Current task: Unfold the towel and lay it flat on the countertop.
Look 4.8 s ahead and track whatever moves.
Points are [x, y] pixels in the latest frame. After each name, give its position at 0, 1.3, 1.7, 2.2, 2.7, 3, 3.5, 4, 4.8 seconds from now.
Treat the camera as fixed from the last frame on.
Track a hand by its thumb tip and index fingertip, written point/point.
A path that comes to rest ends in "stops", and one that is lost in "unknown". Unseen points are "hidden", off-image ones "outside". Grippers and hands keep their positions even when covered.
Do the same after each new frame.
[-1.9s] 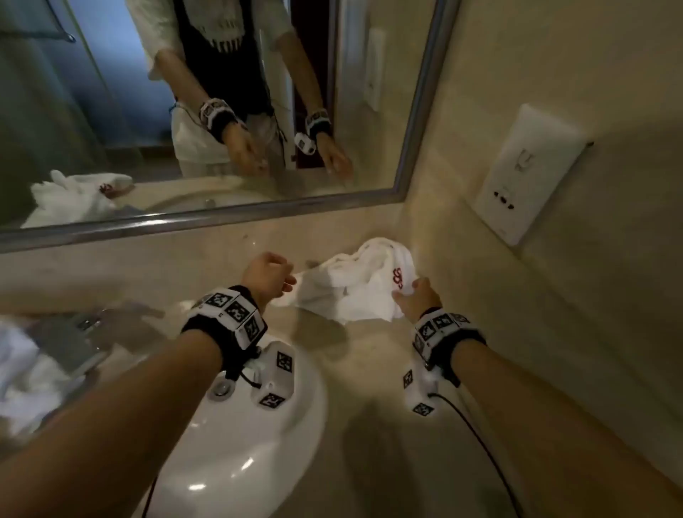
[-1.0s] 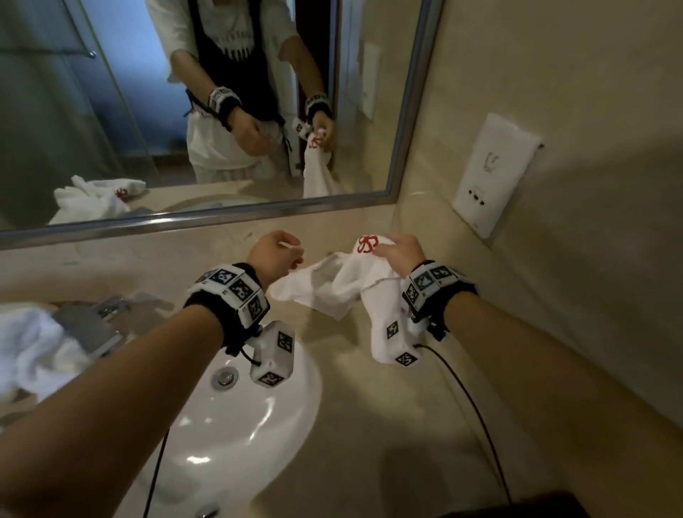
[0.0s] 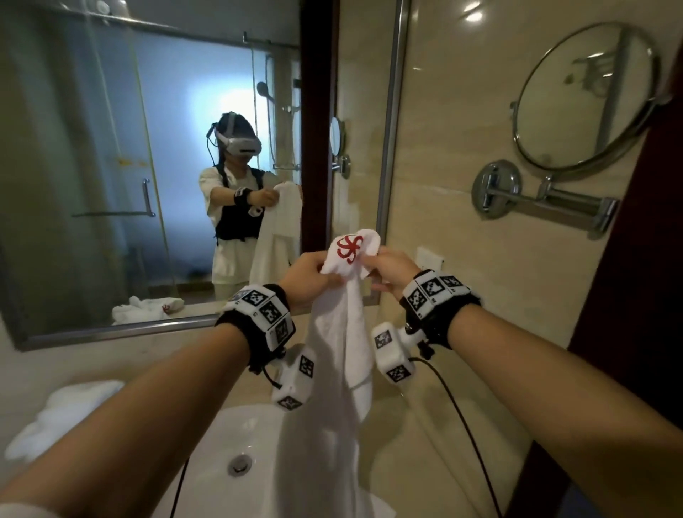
white towel with red flower logo: [335, 368] [349, 350] [353, 346] [361, 372] [341, 392] [336, 404] [339, 416] [341, 408] [338, 409]
left hand: [344, 278]/[345, 268] [328, 271]/[328, 254] [298, 292]/[299, 286] [296, 312]/[288, 311] [290, 328]/[282, 336] [283, 344]/[280, 352] [284, 362]/[274, 363] [287, 405]/[274, 406] [339, 486]/[323, 458]
right hand: [358, 255]/[356, 257] [409, 245]/[402, 254] [433, 233]/[425, 237] [421, 273]/[420, 277] [385, 317]/[388, 327] [375, 329]/[373, 330] [369, 360]/[375, 368] [361, 413]/[368, 415] [366, 393]/[365, 397]

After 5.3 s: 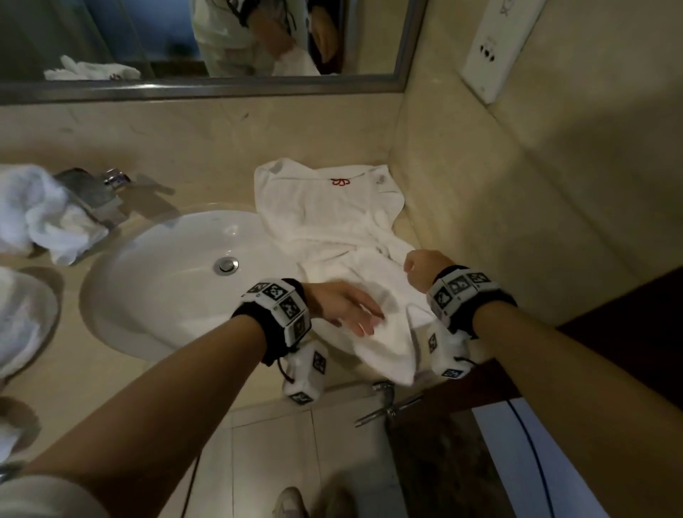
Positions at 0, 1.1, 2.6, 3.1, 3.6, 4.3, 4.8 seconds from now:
white towel with red flower logo: [344, 256] [351, 252] [351, 319] [349, 288] [350, 287] [343, 269] [334, 271]
left hand: [370, 322]/[379, 320] [327, 304]/[331, 296] [319, 335]/[318, 328] [321, 331]/[329, 305] [325, 257]/[322, 245] [317, 210]/[306, 193] [283, 192]/[269, 183]
right hand: [413, 269]/[412, 267] [400, 289]/[412, 284] [406, 311]/[428, 318] [406, 324]/[406, 294] [403, 239]/[406, 236] [380, 207]/[384, 207] [370, 201]/[375, 191]

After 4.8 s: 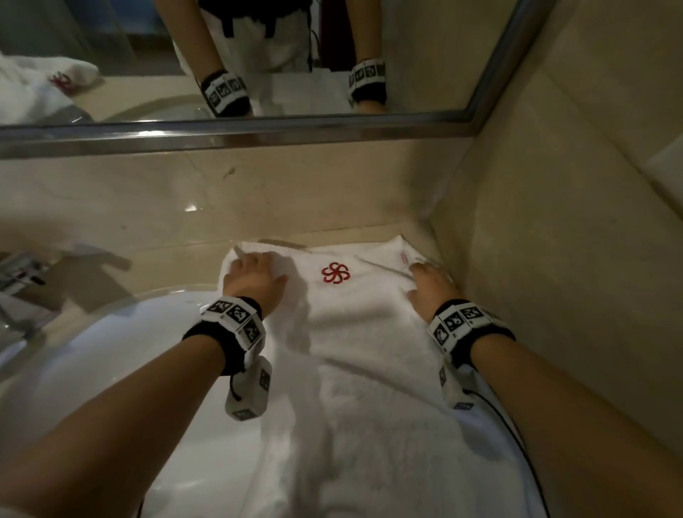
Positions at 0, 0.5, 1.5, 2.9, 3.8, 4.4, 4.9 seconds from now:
white towel with red flower logo: [357, 395] [356, 382] [354, 377] [373, 469] [364, 495] [368, 503] [369, 481]
left hand: [285, 271]/[267, 253] [262, 266]/[258, 253] [198, 257]/[200, 264] outside/[240, 493] outside outside outside
right hand: [409, 285]/[415, 265] [392, 268]/[404, 247] [385, 270]/[397, 244] outside/[461, 493] outside/[487, 505] outside outside

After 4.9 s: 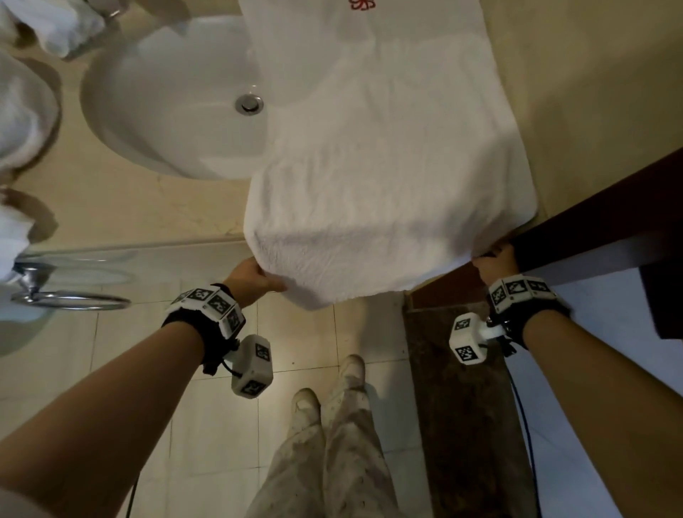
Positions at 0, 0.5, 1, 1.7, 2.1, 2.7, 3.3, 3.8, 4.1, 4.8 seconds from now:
white towel with red flower logo: [384, 150] [383, 161] [378, 143] [376, 114] [382, 112] [373, 60] [366, 54] [372, 79] stops
left hand: [285, 287]/[280, 267] [271, 310]/[265, 290] [252, 215]/[252, 210] [274, 148]/[285, 124] [276, 140]/[263, 124] outside outside outside outside/[237, 6] [236, 16]/[229, 19]
right hand: [473, 256]/[494, 247] [454, 276]/[471, 273] [531, 216]/[534, 215] [482, 148]/[480, 134] [482, 140]/[465, 133] outside outside outside outside outside

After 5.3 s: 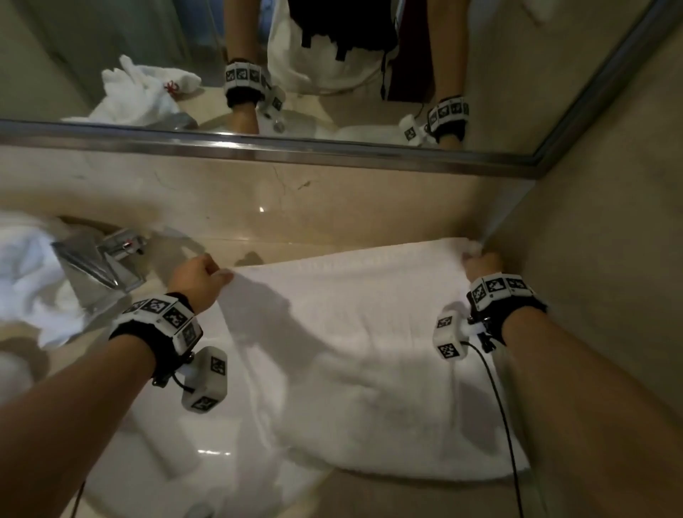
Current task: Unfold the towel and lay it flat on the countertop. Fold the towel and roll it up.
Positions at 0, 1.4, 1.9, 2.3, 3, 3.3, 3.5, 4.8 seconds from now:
white towel with red flower logo: [368, 361] outside [371, 469] [382, 481] outside outside outside outside
left hand: [230, 268]/[217, 275] [237, 365]/[231, 371] [255, 334]/[256, 348] [235, 360]/[233, 356] outside outside outside outside/[353, 514]
right hand: [468, 256]/[475, 259] [570, 408]/[560, 411] [496, 342]/[503, 338] [488, 390]/[495, 373] outside outside outside outside

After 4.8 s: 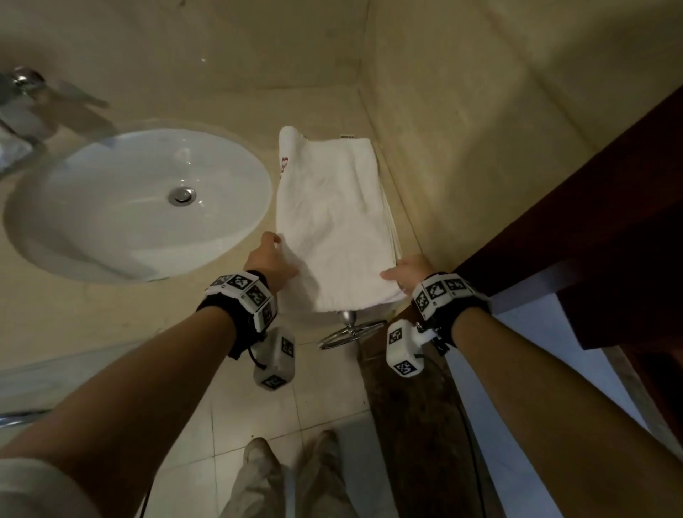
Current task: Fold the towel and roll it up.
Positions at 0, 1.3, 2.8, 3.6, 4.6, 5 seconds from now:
white towel with red flower logo: [334, 222] [333, 228] [328, 221] [326, 202] [320, 181] [321, 182]
left hand: [296, 265]/[276, 241] [279, 166]/[278, 167] [297, 147]/[278, 121] [272, 132]/[268, 131] [304, 244]/[300, 214] [300, 263]/[305, 243]
right hand: [380, 273]/[387, 280] [363, 185]/[370, 199] [362, 143]/[377, 143] [355, 125]/[364, 118] [384, 230]/[372, 203] [352, 261]/[358, 228]

